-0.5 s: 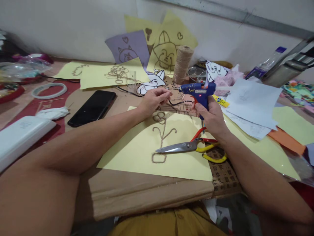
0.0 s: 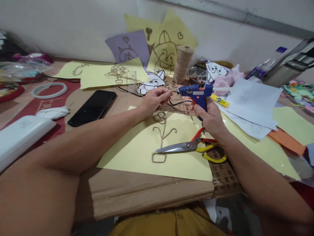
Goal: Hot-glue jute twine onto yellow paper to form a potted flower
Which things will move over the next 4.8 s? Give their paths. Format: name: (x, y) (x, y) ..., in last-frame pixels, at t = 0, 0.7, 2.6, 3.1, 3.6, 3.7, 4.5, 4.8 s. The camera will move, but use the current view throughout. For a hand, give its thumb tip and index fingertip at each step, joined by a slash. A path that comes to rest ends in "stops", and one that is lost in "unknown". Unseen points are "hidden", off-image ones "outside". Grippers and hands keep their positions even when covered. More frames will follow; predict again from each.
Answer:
blue hot glue gun: (198, 94) (200, 92) hidden (217, 104) stops
short piece of jute twine: (172, 92) (172, 92) (181, 84) (174, 86) (172, 92) (172, 93) (179, 103) (177, 100)
left hand: (173, 94)/(172, 97) (172, 96)/(171, 97) (176, 87)/(174, 90) (175, 91)/(172, 95) (176, 96)/(172, 103) (176, 97)/(173, 104) (180, 105)/(178, 107) (179, 104)/(175, 105)
right hand: (193, 104)/(194, 103) (195, 103)/(195, 102) (194, 81)/(190, 81) (181, 86)/(173, 83) (173, 94)/(165, 90) (172, 95)/(166, 92) (174, 100)/(181, 102) (175, 94)/(171, 94)

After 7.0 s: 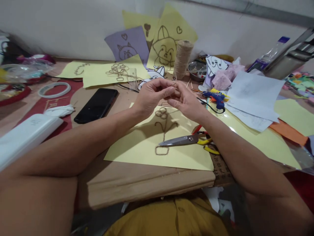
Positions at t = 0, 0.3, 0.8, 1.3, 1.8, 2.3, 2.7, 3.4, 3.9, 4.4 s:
short piece of jute twine: (176, 88) (173, 88) (169, 107) (169, 107) (178, 98) (175, 95) (174, 100) (178, 103) (174, 100) (173, 101)
left hand: (179, 90)/(173, 90) (172, 88)/(171, 89) (160, 107)/(160, 107) (159, 108)/(160, 106) (179, 101)/(177, 99) (174, 92)/(168, 94) (170, 95)/(167, 95) (176, 97)/(173, 98) stops
right hand: (166, 100)/(168, 87) (177, 90)/(174, 93) (179, 108)/(176, 110) (180, 105)/(177, 107) (178, 99)/(178, 102) (178, 101)/(177, 97) (204, 132)/(199, 130) (187, 104)/(184, 103) (170, 90)/(170, 94) (167, 94)/(167, 96)

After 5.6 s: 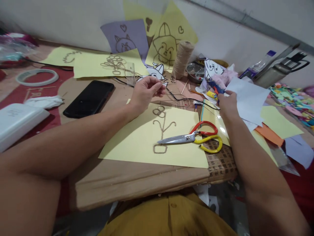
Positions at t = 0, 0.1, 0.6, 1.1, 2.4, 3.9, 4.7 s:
blue hot glue gun: (217, 88) (230, 77) (196, 90) (183, 99) (179, 101) stops
short piece of jute twine: (164, 87) (163, 83) (161, 88) (162, 92) (163, 93) stops
left hand: (162, 83)/(159, 84) (162, 77)/(157, 79) (159, 88)/(160, 89) (160, 95)/(163, 94) stops
right hand: (220, 92)/(226, 86) (224, 89)/(232, 83) (194, 106)/(199, 90) (183, 109)/(183, 109) (181, 110)/(183, 110) (181, 108)/(184, 107) (181, 108)/(183, 106)

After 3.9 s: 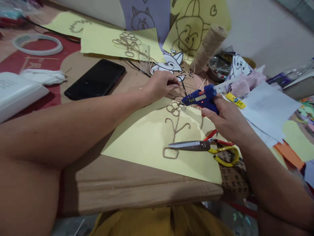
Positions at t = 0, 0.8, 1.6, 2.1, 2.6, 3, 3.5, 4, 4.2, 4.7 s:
blue hot glue gun: (203, 99) (203, 99) (204, 101) (208, 99) (205, 101) (210, 97) (224, 90) (234, 88) (231, 89) (216, 96)
short piece of jute twine: (180, 88) (180, 87) (181, 88) (181, 88) (181, 88) (180, 88) (182, 85) (180, 87) (180, 89) (176, 97)
left hand: (176, 87)/(180, 88) (176, 87)/(181, 88) (177, 87)/(181, 88) (177, 87)/(181, 88) (177, 87)/(181, 88) (176, 87)/(180, 88) (179, 85)/(180, 87) (177, 88)/(179, 89) (177, 89)/(179, 90) (174, 95)/(175, 98)
right hand: (201, 109)/(204, 108) (201, 109)/(202, 107) (203, 112)/(206, 113) (207, 111)/(208, 113) (203, 111)/(203, 112) (205, 108)/(205, 109) (215, 101)/(217, 99) (228, 88)/(230, 96) (224, 90)/(228, 95) (215, 96)/(223, 93)

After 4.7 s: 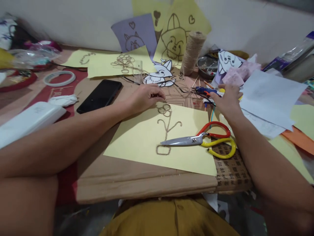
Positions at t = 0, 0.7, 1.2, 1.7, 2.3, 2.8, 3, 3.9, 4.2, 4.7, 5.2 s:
short piece of jute twine: (166, 100) (177, 97) (169, 99) (168, 101) (166, 100) (165, 101) (165, 100) (166, 106) stops
left hand: (164, 99)/(165, 101) (166, 97)/(168, 100) (170, 101)/(169, 103) (166, 99)/(169, 101) (166, 99)/(166, 100) (163, 99)/(162, 100) (162, 99)/(162, 100) (157, 105)/(165, 109) (159, 106)/(166, 109) (161, 107)/(169, 110) (160, 107)/(169, 110)
right hand: (208, 93)/(216, 89) (188, 99)/(185, 98) (168, 95)/(163, 94) (166, 100)/(166, 102) (169, 97)/(167, 101) (166, 96)/(164, 100) (166, 86)/(164, 90) (166, 102)/(165, 106) stops

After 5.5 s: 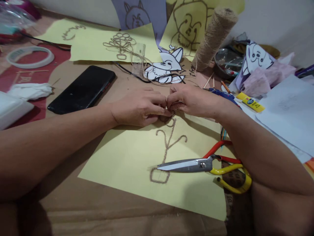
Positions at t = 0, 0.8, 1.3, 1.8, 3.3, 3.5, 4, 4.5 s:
right hand: (172, 107)/(168, 113) (172, 107)/(169, 110) (174, 107)/(170, 110) (173, 107)/(170, 110) (177, 111)/(172, 113) stops

